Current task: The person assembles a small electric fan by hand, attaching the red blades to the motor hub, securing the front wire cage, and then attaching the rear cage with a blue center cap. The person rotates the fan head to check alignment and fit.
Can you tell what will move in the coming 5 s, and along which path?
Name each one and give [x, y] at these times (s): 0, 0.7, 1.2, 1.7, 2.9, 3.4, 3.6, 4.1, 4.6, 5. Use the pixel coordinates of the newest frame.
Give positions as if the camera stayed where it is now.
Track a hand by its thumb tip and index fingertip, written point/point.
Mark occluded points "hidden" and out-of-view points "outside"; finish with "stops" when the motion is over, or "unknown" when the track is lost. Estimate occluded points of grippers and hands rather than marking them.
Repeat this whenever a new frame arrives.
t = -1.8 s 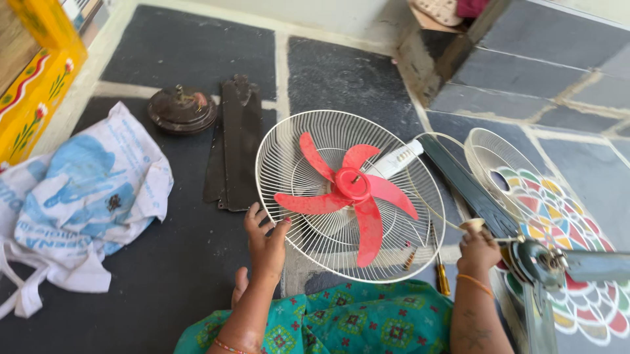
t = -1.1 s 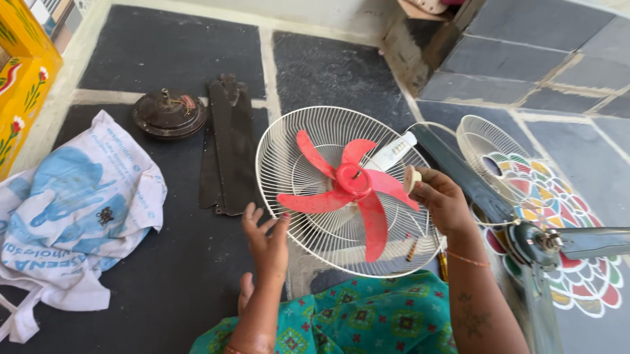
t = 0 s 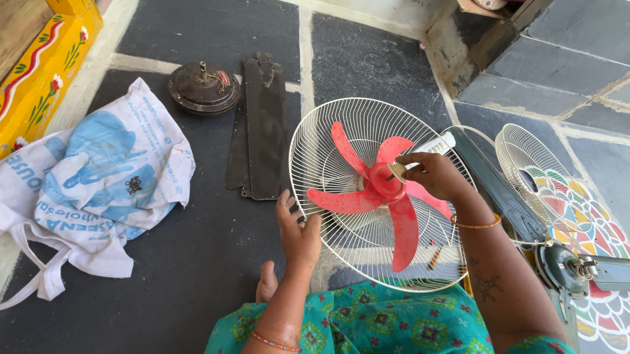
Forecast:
right hand: [409, 176]/[401, 161] [399, 179]/[392, 164] [396, 179]/[393, 166] [391, 175]/[397, 168] [389, 164]/[402, 157] [394, 174]/[397, 157] [397, 177]/[401, 163] [394, 182]/[398, 164] [390, 175]/[405, 175] [391, 172]/[404, 160]

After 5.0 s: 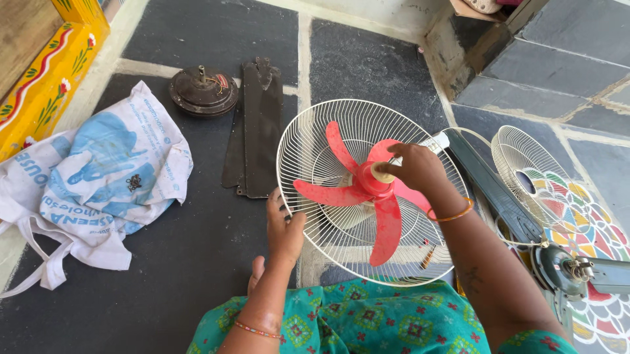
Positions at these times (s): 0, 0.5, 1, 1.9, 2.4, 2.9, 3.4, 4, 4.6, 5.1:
cream plastic blade locking knob: [383, 171] [383, 175] [386, 180] [395, 163] [385, 170] stops
right hand: [377, 172]/[392, 161] [383, 163]/[388, 155] [374, 180]/[386, 170] [396, 156]/[395, 154] [387, 159]/[383, 160] [390, 171]/[386, 158] [386, 177]/[382, 163] [382, 179]/[384, 166] [374, 165]/[398, 170] [377, 169]/[397, 176]

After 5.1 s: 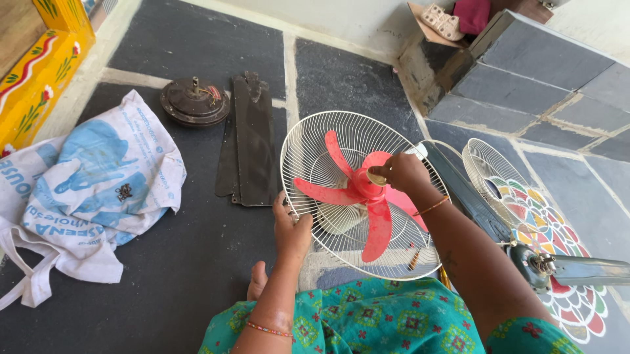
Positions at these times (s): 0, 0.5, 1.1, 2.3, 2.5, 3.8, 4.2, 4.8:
white electric fan body with wire cage: [364, 195] [364, 196] [365, 196] [367, 195] [366, 196] [368, 196] [370, 195] [386, 193]
red five-blade fan propeller: [367, 185] [368, 187] [369, 187] [369, 185] [370, 187] [369, 189] [370, 186] [386, 180]
left hand: [307, 215]/[282, 192] [307, 217]/[284, 193] [308, 218]/[283, 193] [308, 218]/[284, 194] [309, 217]/[285, 193] [310, 214]/[273, 188] [372, 245]/[365, 212] [374, 243]/[369, 214]
right hand: [373, 174]/[391, 180] [373, 177]/[388, 180] [377, 163]/[390, 169] [374, 171]/[398, 179] [375, 172]/[384, 169] [367, 181]/[390, 179] [370, 174]/[386, 175] [384, 178]/[389, 169]

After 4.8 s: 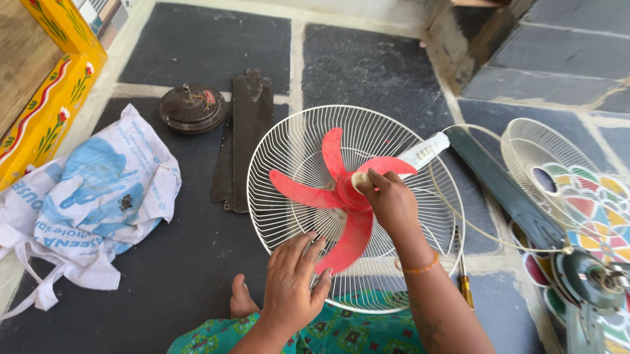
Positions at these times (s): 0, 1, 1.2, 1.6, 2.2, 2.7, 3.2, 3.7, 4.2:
cream plastic blade locking knob: [362, 182] [362, 183] [362, 181] [365, 183] [368, 183] [373, 185] [369, 180] [378, 174] [373, 181]
left hand: [328, 272]/[320, 238] [330, 231]/[316, 194] [332, 227]/[318, 199] [332, 229]/[321, 202] stops
right hand: [362, 185]/[370, 173] [366, 197]/[367, 170] [368, 197]/[366, 169] [362, 199]/[372, 167] [368, 192]/[386, 161] [388, 174]/[388, 164] [370, 194]/[375, 171] [392, 174]/[383, 166] [378, 189]/[376, 175]

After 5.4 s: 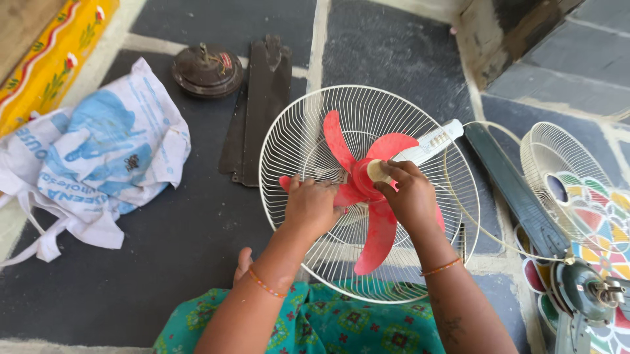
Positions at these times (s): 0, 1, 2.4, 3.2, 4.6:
white electric fan body with wire cage: [369, 194] [354, 194] stops
red five-blade fan propeller: [370, 180] [358, 181] stops
left hand: [344, 211]/[335, 188] [334, 210]/[322, 200] [335, 210]/[325, 201] [335, 211]/[326, 194] [337, 210]/[325, 195]
right hand: [376, 185]/[383, 163] [372, 172]/[377, 157] [372, 173]/[405, 181] [369, 174]/[384, 154] [376, 173]/[389, 168]

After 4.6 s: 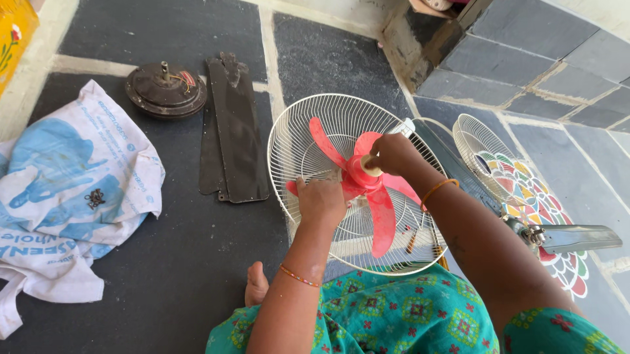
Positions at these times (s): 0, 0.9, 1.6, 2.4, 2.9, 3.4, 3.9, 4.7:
right hand: [369, 167]/[378, 161] [372, 164]/[386, 164] [366, 163]/[384, 160] [368, 172]/[368, 164] [373, 166]/[372, 161] [366, 173]/[362, 159] [370, 161]/[390, 158] [368, 170]/[369, 161]

